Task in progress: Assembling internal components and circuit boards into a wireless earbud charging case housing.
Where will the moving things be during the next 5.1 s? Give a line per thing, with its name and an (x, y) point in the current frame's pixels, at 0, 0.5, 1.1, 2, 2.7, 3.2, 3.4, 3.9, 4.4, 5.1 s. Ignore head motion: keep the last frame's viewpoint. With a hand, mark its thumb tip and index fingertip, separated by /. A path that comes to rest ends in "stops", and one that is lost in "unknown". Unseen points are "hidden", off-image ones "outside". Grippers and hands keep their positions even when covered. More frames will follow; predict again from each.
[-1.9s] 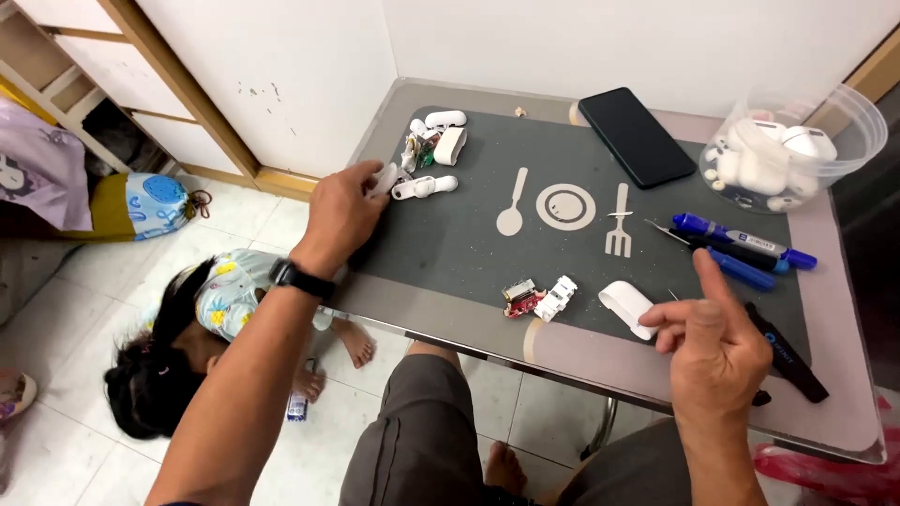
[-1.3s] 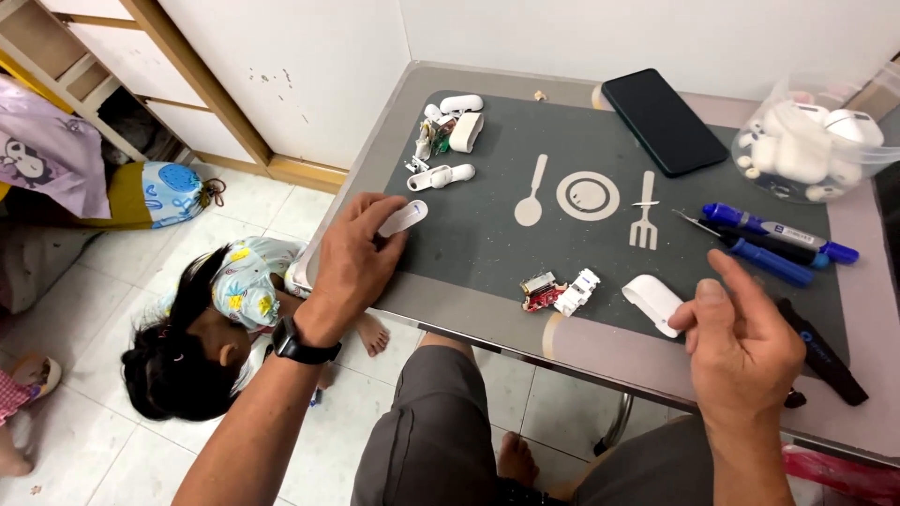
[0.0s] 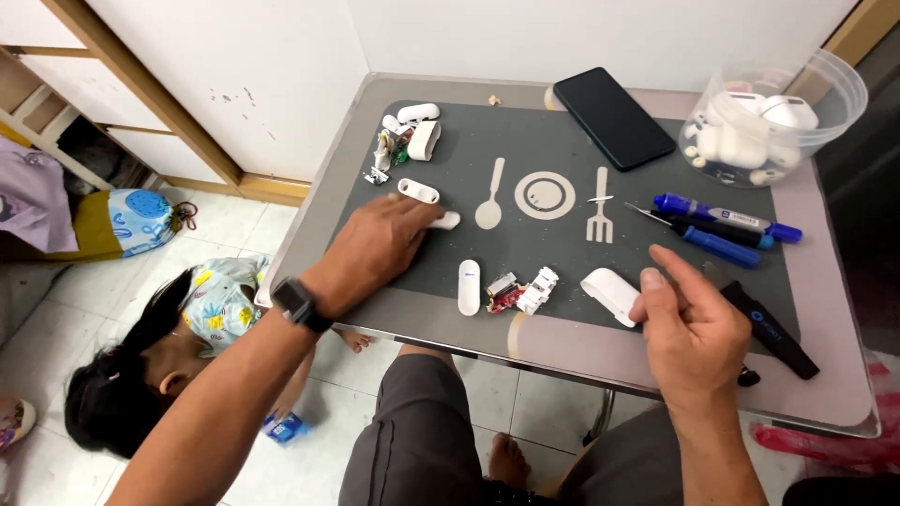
white lid liner with two hollows: (443, 219) (439, 267) stops
small silver metal hinge: (375, 176) (375, 176) (376, 182) (463, 290) (569, 380) (585, 390) (588, 390) (603, 398) (611, 403) (613, 410)
left hand: (422, 227)/(437, 218) (366, 216)/(383, 202) (370, 189)/(373, 184) (464, 314)/(432, 260) (550, 361)/(587, 387) (563, 375)/(587, 355) (565, 375)/(592, 358) (572, 399)/(593, 368) (580, 418)/(606, 384) (590, 433)/(616, 378)
right hand: (651, 276)/(653, 247) (647, 277)/(647, 249) (651, 276)/(649, 249) (657, 452)/(624, 463) (570, 391)/(590, 359) (576, 397)/(598, 370) (576, 399)/(602, 369) (601, 396)/(619, 383) (604, 401)/(625, 380) (639, 402)/(583, 419)

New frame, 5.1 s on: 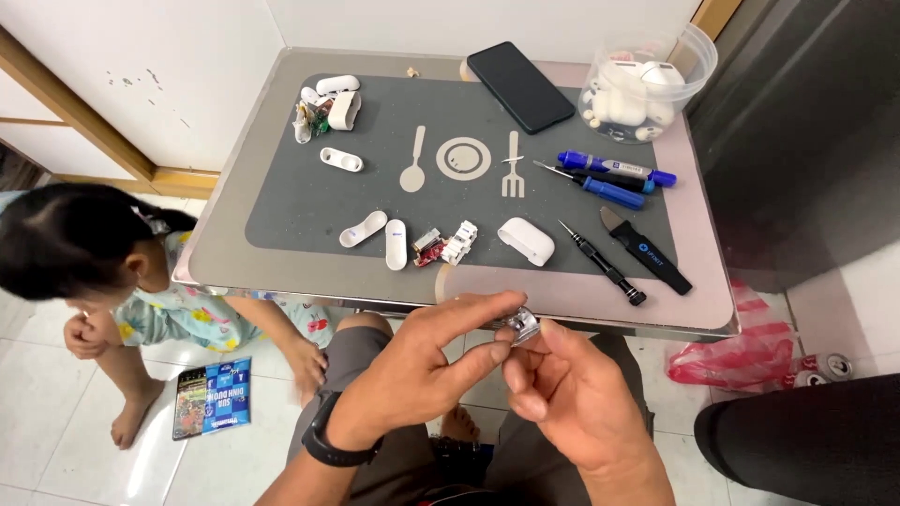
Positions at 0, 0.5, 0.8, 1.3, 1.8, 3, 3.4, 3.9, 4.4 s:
small silver metal hinge: (522, 326) (516, 336) (518, 332) (499, 315) (482, 312) (441, 204) stops
white plastic inner frame: (460, 242) (460, 242) (460, 242) (460, 242) (460, 242) (460, 242) (456, 242) (465, 245) (464, 280)
red circuit board with battery: (429, 247) (429, 247) (429, 247) (429, 247) (429, 247) (429, 247) (426, 229) stops
left hand: (501, 344)/(521, 296) (503, 360)/(519, 310) (497, 354)/(517, 308) (484, 303)/(496, 288) (464, 303)/(470, 291) (407, 258)/(400, 207) (414, 248)/(421, 228) (408, 245)/(409, 212) (463, 285)/(467, 256)
right hand: (548, 323)/(503, 347) (537, 331)/(498, 345) (542, 324)/(496, 347) (522, 298)/(486, 347) (515, 304)/(487, 340) (482, 249)/(470, 216) (469, 245)/(466, 242) (471, 261)/(465, 239) (487, 279)/(484, 264)

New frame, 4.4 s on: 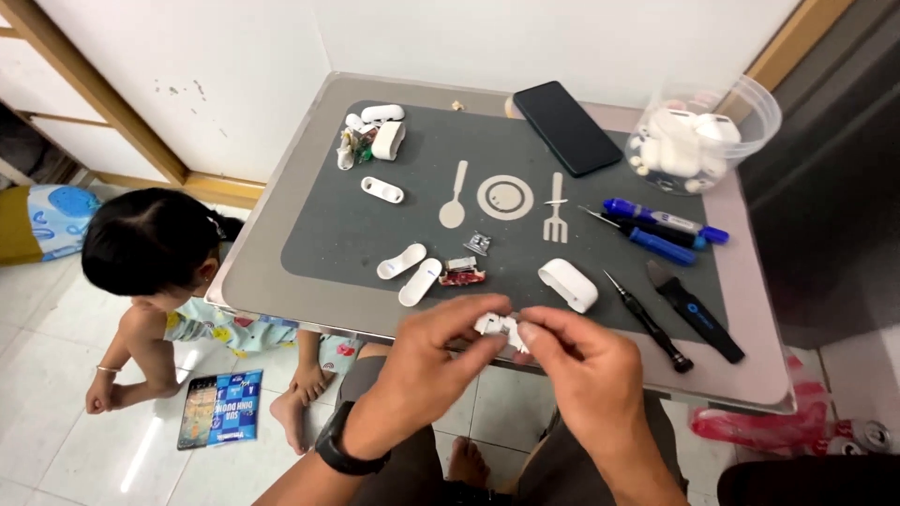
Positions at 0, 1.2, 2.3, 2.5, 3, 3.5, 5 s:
white plastic inner frame: (502, 330) (538, 323) (511, 300) (512, 297) (517, 300) (528, 325) (521, 316)
white charging case outer shell: (568, 284) (568, 284) (571, 276) (577, 273) (589, 272) (596, 276) (596, 276)
left hand: (501, 337)/(509, 307) (539, 355)/(544, 285) (491, 309)/(515, 289) (490, 309)/(507, 285) (499, 315)/(510, 286) (507, 332)/(525, 292) (460, 332)/(467, 309)
right hand: (525, 331)/(522, 313) (552, 334)/(534, 332) (586, 286)/(574, 277) (577, 290)/(577, 276) (578, 300)/(575, 288) (538, 333)/(537, 312) (544, 329)/(541, 301)

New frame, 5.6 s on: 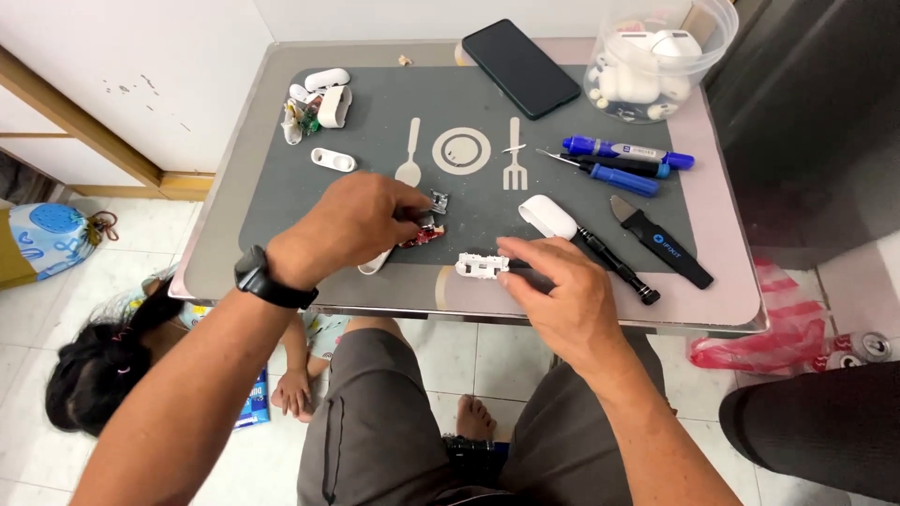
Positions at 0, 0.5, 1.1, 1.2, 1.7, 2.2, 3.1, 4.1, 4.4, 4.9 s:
red circuit board with battery: (423, 232) (427, 221) (439, 208) (445, 204) (485, 249) (543, 244) (530, 283) (478, 285) (480, 265) (482, 242)
left hand: (411, 230)/(421, 226) (414, 219)/(428, 210) (424, 208)/(442, 165) (428, 205)/(445, 160) (472, 225)/(494, 199) (465, 255)/(491, 250) (485, 292)/(484, 258) (472, 315)/(464, 266) (477, 298)/(457, 237) (462, 263)/(471, 216)
right hand: (506, 274)/(498, 244) (507, 274)/(498, 244) (506, 271)/(500, 242) (504, 270)/(502, 236) (497, 242)/(487, 234) (560, 247)/(562, 238) (523, 303)/(513, 286) (500, 301)/(477, 307) (494, 290)/(479, 305) (509, 252)/(498, 227)

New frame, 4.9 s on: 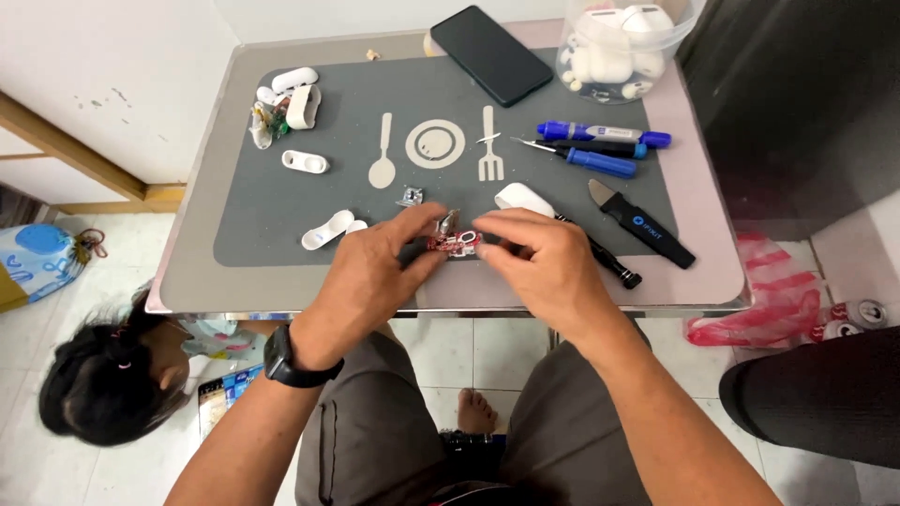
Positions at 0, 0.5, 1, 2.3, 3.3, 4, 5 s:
red circuit board with battery: (454, 238) (459, 232) (462, 234) (468, 237) (463, 246) (468, 258) (468, 258)
left hand: (439, 259)/(445, 211) (445, 254)/(456, 206) (450, 253)/(466, 221) (450, 254)/(464, 237) (459, 266)/(465, 233) (452, 250)/(470, 241) (455, 252)/(466, 238)
right hand: (485, 246)/(471, 220) (484, 241)/(471, 222) (488, 246)/(476, 229) (493, 238)/(473, 231) (489, 256)/(473, 237) (487, 272)/(470, 236) (490, 266)/(468, 239)

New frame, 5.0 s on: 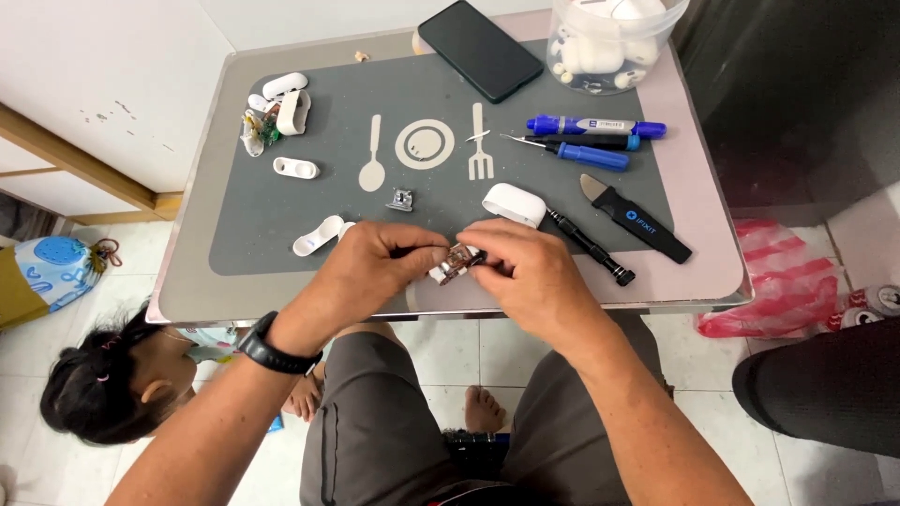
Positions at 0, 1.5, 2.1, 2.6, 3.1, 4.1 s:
white plastic inner frame: (451, 266) (450, 260) (469, 252) (470, 256) (466, 245) (461, 254)
red circuit board with battery: (457, 260) (454, 260) (468, 249) (468, 254) (466, 242) (465, 243)
left hand: (442, 254)/(454, 240) (450, 256)/(444, 242) (454, 248)/(455, 244) (461, 245)/(472, 246) (458, 264)/(465, 232) (448, 252)/(462, 231)
right hand: (480, 267)/(456, 241) (471, 267)/(458, 240) (483, 262)/(473, 227) (487, 259)/(477, 223) (485, 258)/(475, 222) (481, 256)/(477, 229)

